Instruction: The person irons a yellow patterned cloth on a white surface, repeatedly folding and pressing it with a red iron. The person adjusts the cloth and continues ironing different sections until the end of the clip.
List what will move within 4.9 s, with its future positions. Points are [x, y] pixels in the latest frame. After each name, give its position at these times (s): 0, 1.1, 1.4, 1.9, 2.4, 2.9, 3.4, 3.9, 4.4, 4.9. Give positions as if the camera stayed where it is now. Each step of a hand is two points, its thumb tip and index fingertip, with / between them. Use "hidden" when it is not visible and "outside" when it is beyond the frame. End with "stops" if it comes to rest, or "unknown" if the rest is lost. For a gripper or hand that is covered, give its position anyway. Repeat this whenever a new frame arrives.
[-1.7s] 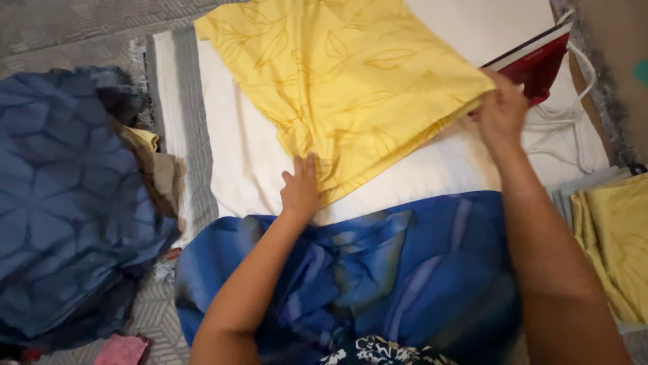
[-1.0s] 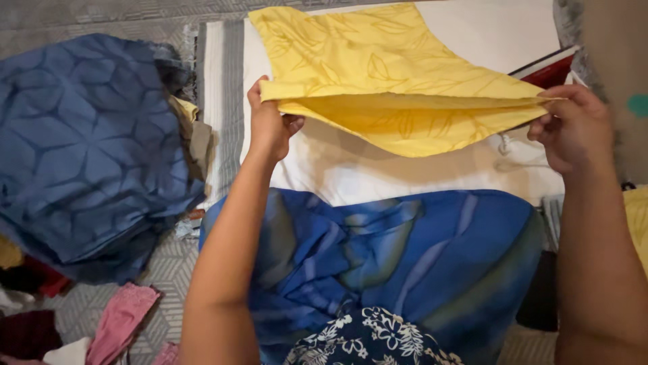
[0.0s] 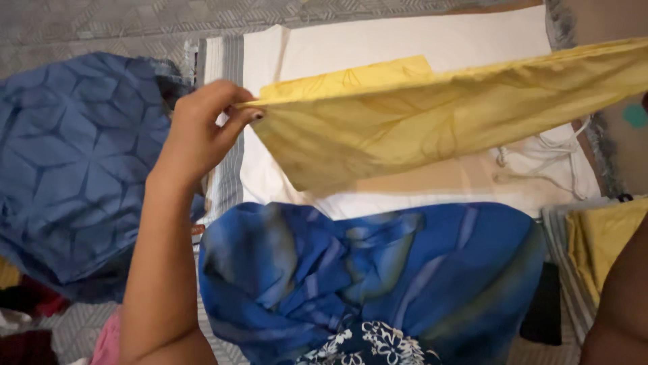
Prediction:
yellow leaf-patterned cloth: [405, 122] [357, 26] [368, 31] [361, 87] [359, 96] [361, 93] [362, 97] [365, 98] [360, 103] [360, 103]
red iron: [521, 99] [521, 99] [521, 99] [521, 99] [521, 99] [521, 99] [521, 99] [521, 99] [521, 99] [458, 98]
left hand: [255, 113]/[251, 100] [223, 17]/outside [233, 71]/[238, 58] [301, 184]/[291, 174] [321, 180]/[325, 173] [335, 186]/[340, 180] [291, 156]/[271, 140] [289, 167]/[290, 159] [364, 164]/[361, 141] [404, 180]/[384, 149]
right hand: [603, 84]/[598, 82] [525, 33]/[526, 25] unknown

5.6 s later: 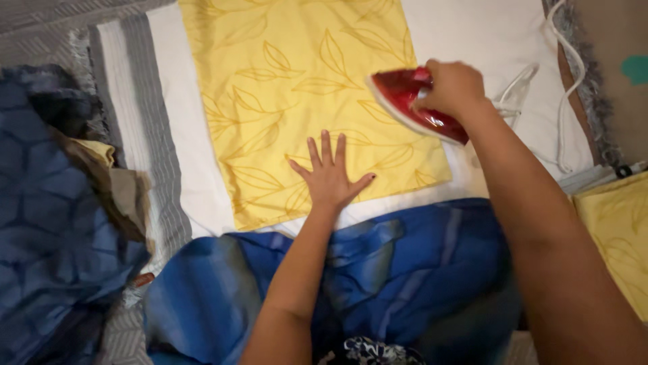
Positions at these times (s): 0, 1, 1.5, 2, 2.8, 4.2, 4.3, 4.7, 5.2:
red iron: [423, 103] [388, 135] [394, 167] [404, 119] [323, 192] [291, 203] [287, 192] [272, 121] [260, 86]
left hand: [373, 176]/[341, 134] [352, 168]/[314, 141] [344, 164]/[315, 138] [342, 163]/[320, 141] [230, 162]/[224, 168] [212, 151]/[212, 158] [211, 148]/[212, 158] [284, 192]/[252, 159] [281, 183]/[247, 149]
right hand: [415, 111]/[430, 79] [380, 144]/[388, 120] [385, 173]/[396, 148] [397, 129]/[404, 98] [321, 202]/[313, 178] [286, 218]/[284, 195] [281, 205]/[278, 182] [266, 132]/[261, 104] [255, 96]/[253, 65]

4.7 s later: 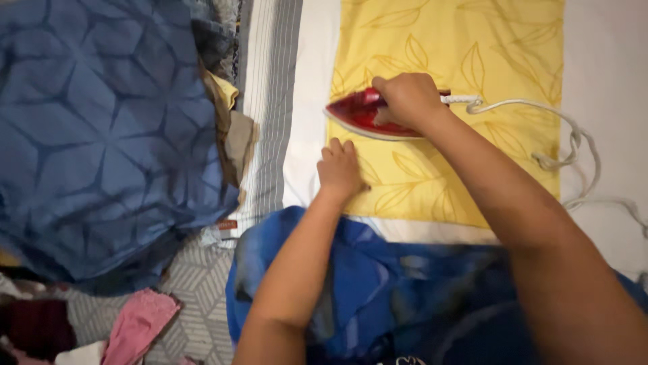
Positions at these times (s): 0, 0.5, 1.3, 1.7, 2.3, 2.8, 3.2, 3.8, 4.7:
red iron: [385, 114] [381, 72] [469, 115] [411, 103] [405, 116] [474, 106] [499, 132] [472, 77] [546, 148]
left hand: [367, 185]/[347, 143] [367, 176]/[343, 132] [397, 173]/[364, 130] [400, 173]/[361, 126] [398, 174]/[362, 127] [395, 174]/[365, 125] [447, 152]/[426, 111] [459, 160]/[433, 115] [444, 153]/[428, 122]
right hand: [377, 122]/[384, 93] [375, 84]/[386, 53] [456, 121]/[473, 97] [406, 113]/[418, 86] [397, 123]/[407, 99] [461, 108]/[477, 82] [487, 142]/[506, 121] [463, 88]/[476, 61] [534, 151]/[565, 133]

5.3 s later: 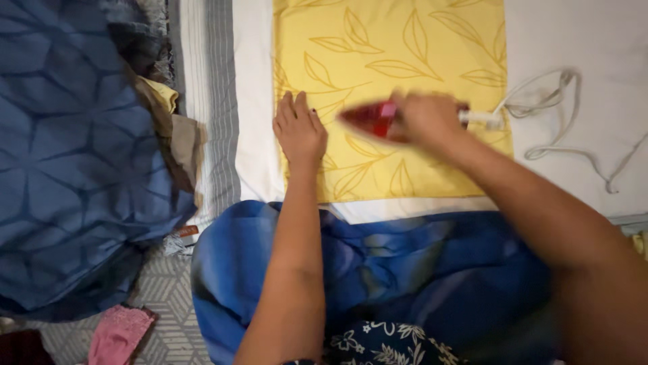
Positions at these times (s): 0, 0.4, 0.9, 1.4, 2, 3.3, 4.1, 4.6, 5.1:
yellow leaf-patterned cloth: [390, 73] [390, 73] [390, 73] [392, 69] [401, 77] [400, 114] stops
red iron: [397, 120] [391, 108] [482, 117] [590, 87] [590, 87] [568, 90] [489, 93] [469, 86] [466, 149]
left hand: [313, 112]/[300, 92] [301, 106]/[289, 93] [314, 108]/[290, 91] [289, 86]/[271, 89] [284, 120]/[266, 82] [423, 177]/[421, 175] [407, 143]/[380, 106] [409, 150]/[391, 111] [398, 143]/[384, 113]
right hand: [393, 134]/[400, 107] [386, 115]/[390, 89] [474, 124]/[492, 98] [492, 100]/[511, 89] [515, 126]/[512, 121] [569, 86]/[596, 65] [475, 99]/[502, 71] [463, 99]/[484, 68] [463, 159]/[475, 132]

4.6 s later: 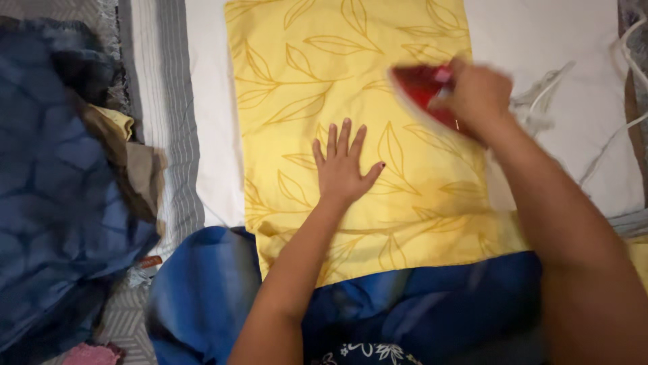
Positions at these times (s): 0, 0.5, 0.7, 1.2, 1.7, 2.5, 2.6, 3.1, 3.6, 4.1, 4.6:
red iron: [437, 98] [437, 163] [439, 174] [349, 201] [313, 130] [291, 105] [290, 142] [328, 150] [378, 197] [416, 92] [393, 185]
left hand: [382, 165]/[360, 126] [370, 158]/[354, 128] [331, 154]/[317, 125] [268, 149]/[243, 148] [260, 185]/[238, 162] [242, 121]/[242, 123] [208, 110]/[217, 110] [266, 125]/[269, 115] [318, 147]/[296, 121] [347, 182]/[312, 124] [327, 149]/[303, 120]
right hand: [433, 110]/[452, 78] [436, 173]/[447, 144] [438, 185]/[450, 158] [356, 207]/[351, 183] [317, 136]/[319, 105] [297, 109]/[298, 80] [297, 148]/[298, 124] [328, 157]/[329, 137] [378, 204]/[385, 177] [415, 99]/[433, 69] [390, 189]/[398, 161]

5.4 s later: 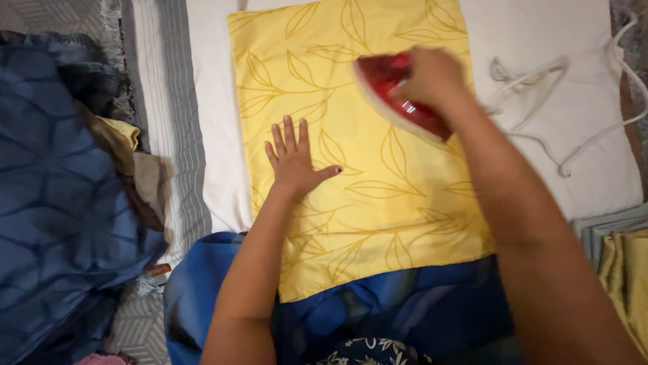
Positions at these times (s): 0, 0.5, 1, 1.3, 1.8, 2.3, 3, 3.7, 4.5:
yellow leaf-patterned cloth: [362, 130] [362, 130] [368, 135] [368, 141] [375, 180] stops
red iron: [405, 93] [469, 122] [554, 86] [554, 86] [554, 86] [509, 87] [316, 106] [278, 99] [369, 127]
left hand: [341, 171]/[300, 120] [337, 171]/[296, 121] [272, 146]/[253, 121] [255, 155]/[257, 134] [323, 174]/[313, 147] [334, 202]/[309, 167] [336, 200]/[312, 194] [335, 185]/[316, 186] [315, 146]/[293, 114]
right hand: [398, 98]/[409, 68] [460, 128]/[484, 100] [465, 133]/[476, 109] [481, 157]/[472, 148] [510, 123]/[524, 110] [511, 90]/[536, 73] [320, 109]/[326, 81] [287, 103]/[291, 75] [370, 132]/[386, 105]

